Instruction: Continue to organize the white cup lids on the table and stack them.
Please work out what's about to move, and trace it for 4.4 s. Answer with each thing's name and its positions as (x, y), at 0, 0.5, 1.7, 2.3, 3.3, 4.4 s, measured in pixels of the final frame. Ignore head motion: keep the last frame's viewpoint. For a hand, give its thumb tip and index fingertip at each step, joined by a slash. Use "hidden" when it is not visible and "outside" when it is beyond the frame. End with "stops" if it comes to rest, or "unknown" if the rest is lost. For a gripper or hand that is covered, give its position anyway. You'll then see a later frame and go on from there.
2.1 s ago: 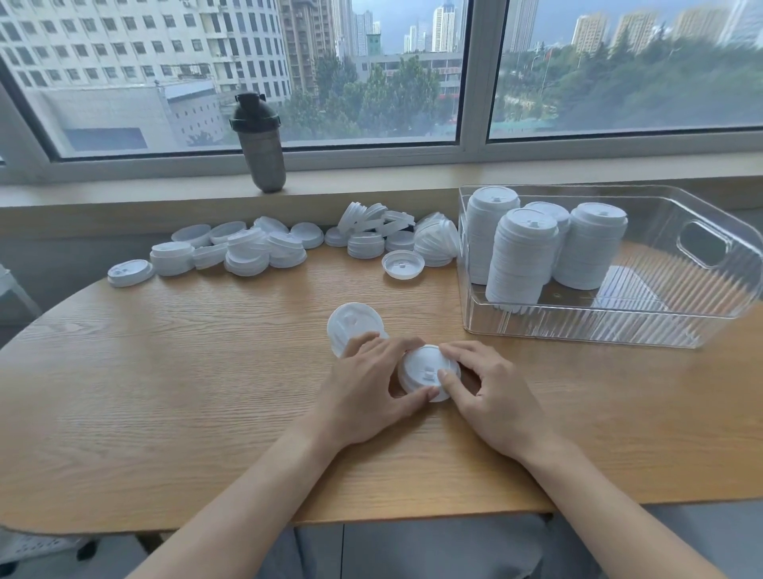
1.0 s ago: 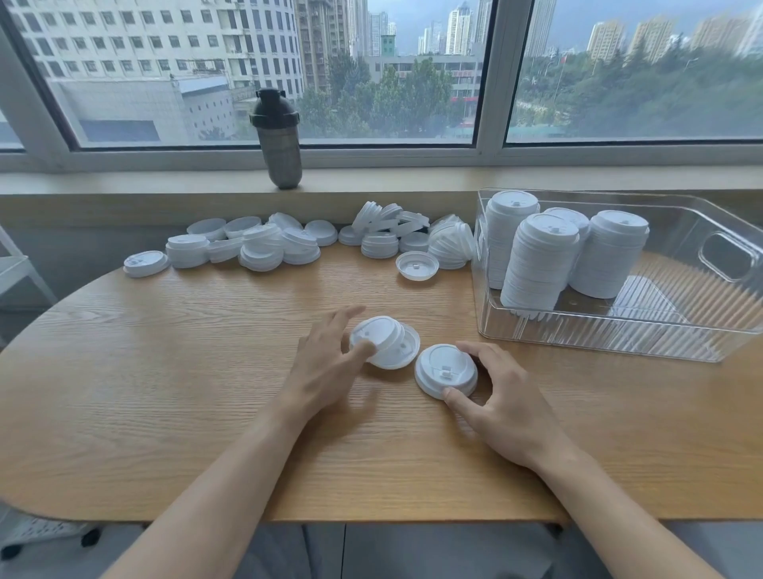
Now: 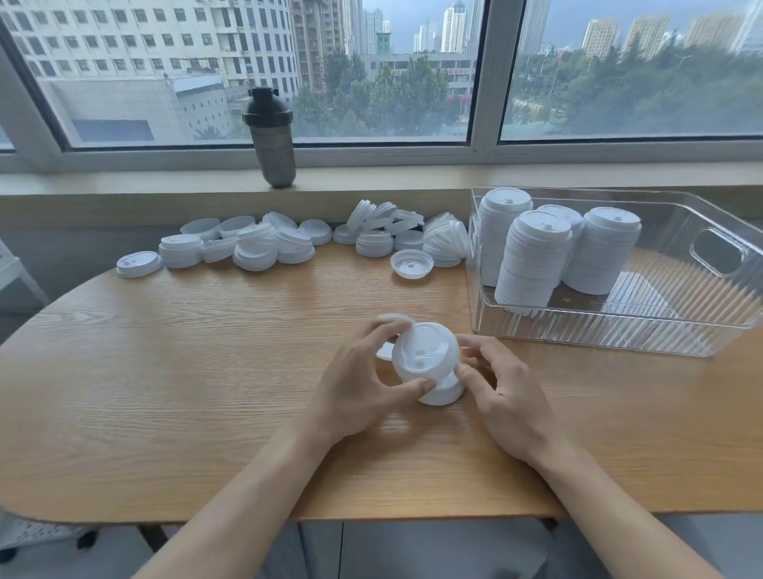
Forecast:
short stack of white cup lids: (442, 388) (433, 380) (436, 374) (435, 380) (432, 381) (462, 352)
single white cup lid: (389, 334) (389, 334) (389, 334) (389, 334) (389, 334) (412, 338)
left hand: (433, 383)/(413, 326) (444, 395)/(426, 334) (383, 355)/(369, 307) (380, 345)/(380, 329) (406, 364)/(403, 344) (409, 369)/(390, 312)
right hand: (459, 366)/(448, 341) (458, 366)/(446, 349) (428, 395)/(445, 344) (426, 403)/(438, 352) (431, 397)/(441, 354) (445, 376)/(471, 322)

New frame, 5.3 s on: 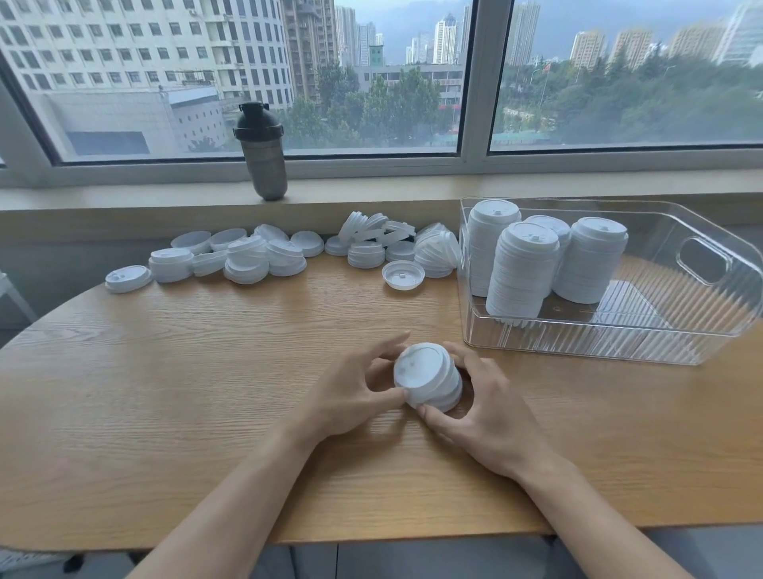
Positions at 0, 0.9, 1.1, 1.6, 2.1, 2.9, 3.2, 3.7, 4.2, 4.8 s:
short stack of white cup lids: (441, 388) (432, 391) (420, 383) (418, 383) (419, 383) (270, 349) (209, 319) (181, 291) (192, 296) (302, 344)
small stack of white cup lids: (170, 263) (170, 263) (170, 263) (170, 263) (170, 263) (170, 263) (170, 263) (173, 262) (168, 269) (247, 320)
left hand: (409, 392)/(408, 333) (428, 387)/(404, 349) (442, 397)/(409, 356) (418, 392)/(405, 351) (415, 395)/(408, 357) (206, 333)/(191, 298) (166, 308)/(136, 274) (187, 272)/(163, 239) (181, 276)/(162, 252) (261, 335)/(239, 290)
right hand: (417, 410)/(437, 346) (423, 412)/(444, 340) (420, 415)/(441, 340) (428, 393)/(433, 351) (418, 400)/(429, 357) (260, 378)/(279, 318) (197, 345)/(214, 295) (172, 310)/(185, 267) (184, 316)/(197, 272) (294, 369)/(309, 319)

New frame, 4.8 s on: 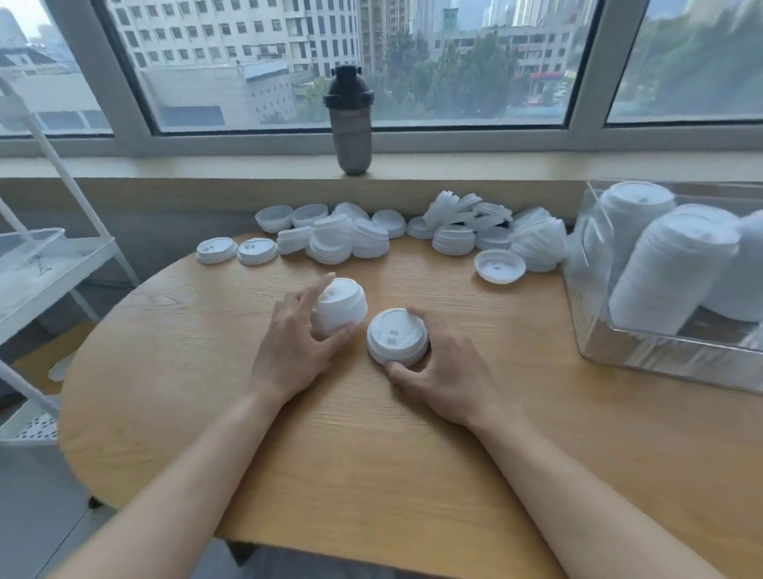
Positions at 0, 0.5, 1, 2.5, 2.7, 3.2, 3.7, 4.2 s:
short stack of white cup lids: (397, 338) (542, 392) stops
small stack of white cup lids: (340, 306) (460, 356) (455, 355) (471, 358) (459, 355) (453, 356) (465, 362) (465, 361)
left hand: (355, 324)/(333, 272) (489, 382)/(435, 299) (467, 366)/(442, 309) (492, 358)/(485, 315) (463, 373)/(447, 311) (481, 377)/(439, 306) (472, 396)/(450, 313) (484, 398)/(450, 321)
right hand: (388, 365)/(405, 311) (538, 426)/(551, 353) (530, 418)/(552, 349) (547, 391)/(557, 349) (526, 412)/(547, 341) (528, 410)/(550, 350) (535, 419)/(549, 348) (537, 419)/(549, 348)

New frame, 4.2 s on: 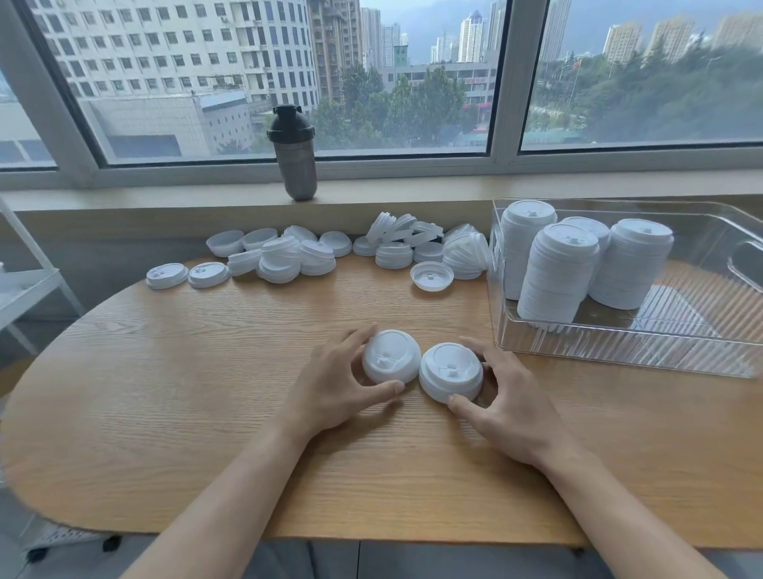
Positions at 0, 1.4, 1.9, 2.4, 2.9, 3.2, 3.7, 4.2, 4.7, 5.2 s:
small stack of white cup lids: (391, 357) (410, 365) (388, 357) (384, 358) (382, 359) (385, 360) (384, 350) (399, 341) (402, 367) (402, 367)
left hand: (404, 385)/(378, 324) (460, 396)/(437, 344) (396, 365)/(388, 319) (393, 373)/(379, 317) (406, 368)/(370, 319) (402, 370)/(374, 320) (394, 360)/(375, 327) (407, 357)/(388, 317) (449, 390)/(434, 348) (447, 385)/(429, 341)
right hand: (449, 400)/(457, 339) (470, 367)/(457, 338) (463, 361)/(460, 330) (446, 378)/(458, 340) (443, 384)/(457, 343) (441, 393)/(459, 347) (440, 401)/(454, 346) (447, 387)/(454, 358) (469, 361)/(453, 348) (470, 364)/(452, 346)

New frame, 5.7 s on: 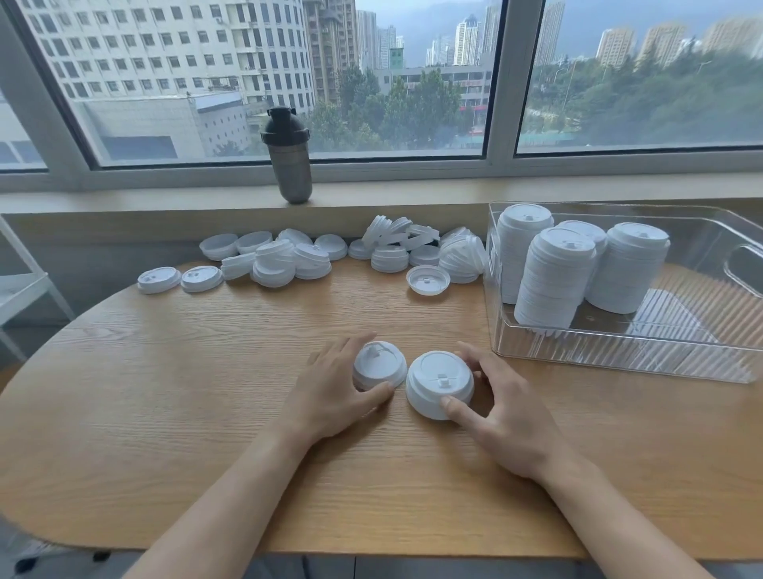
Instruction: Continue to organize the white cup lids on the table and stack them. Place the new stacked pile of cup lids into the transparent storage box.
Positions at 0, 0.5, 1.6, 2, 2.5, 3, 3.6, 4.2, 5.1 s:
short stack of white cup lids: (439, 384) (438, 383) (445, 386) (443, 380) (440, 376) (439, 378) (437, 380) (508, 374) (613, 311)
small stack of white cup lids: (379, 365) (382, 347) (437, 365) (442, 364) hidden hidden hidden hidden hidden
left hand: (395, 383)/(374, 328) (391, 367)/(365, 321) (436, 388)/(435, 327) (450, 391)/(438, 330) (459, 394)/(431, 333) (450, 396)/(434, 341) (437, 387)/(425, 350) (434, 370)/(440, 350) (496, 338)/(492, 319)
right hand: (443, 401)/(453, 348) (447, 396)/(453, 350) (449, 399)/(452, 351) (437, 409)/(453, 343) (435, 412)/(455, 344) (440, 411)/(458, 341) (452, 383)/(450, 350) (491, 413)/(522, 333) (610, 332)/(622, 290)

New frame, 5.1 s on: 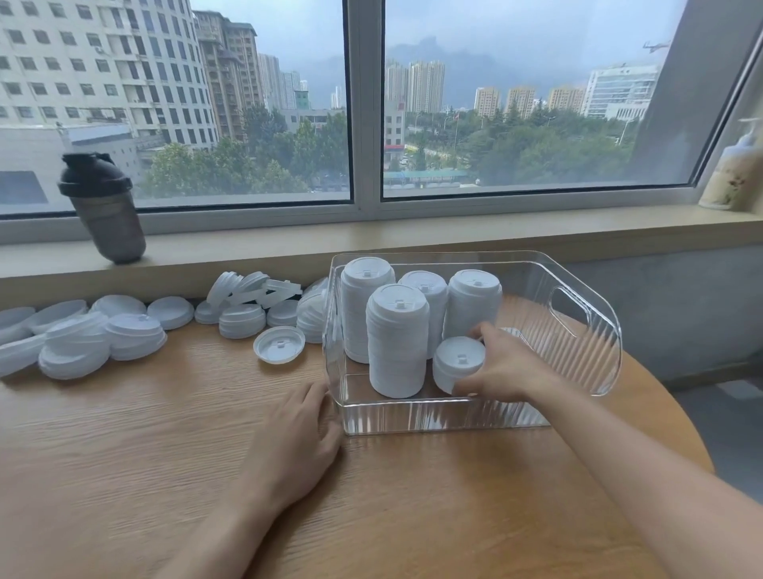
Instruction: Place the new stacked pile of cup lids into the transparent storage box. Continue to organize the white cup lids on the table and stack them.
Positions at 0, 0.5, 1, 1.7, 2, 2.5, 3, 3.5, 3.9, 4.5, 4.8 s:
uneven stack of white cup lids: (75, 346) (75, 346) (75, 346) (75, 346) (75, 346) (80, 340) (81, 361) (122, 444) (167, 492) (180, 479) (164, 481)
loose stack of white cup lids: (136, 337) (136, 337) (136, 337) (136, 337) (136, 337) (133, 334) (142, 357) (213, 454) (260, 478) (268, 467) (269, 467)
left hand: (337, 417)/(339, 390) (336, 419)/(341, 386) (307, 445)/(312, 415) (83, 434)/(60, 390) (73, 389)/(11, 352) (95, 355)/(49, 313) (92, 385)/(55, 338) (128, 484)/(97, 413) (179, 530)/(150, 440) (196, 483)/(166, 414) (172, 481)/(157, 417)
right hand: (456, 389)/(466, 339) (443, 390)/(467, 342) (414, 414)/(418, 401) (161, 467)/(174, 424) (106, 410)/(138, 358) (105, 353)/(143, 305) (111, 378)/(150, 330) (175, 492)/(218, 423) (220, 516)/(271, 437) (232, 494)/(282, 428) (238, 494)/(282, 434)

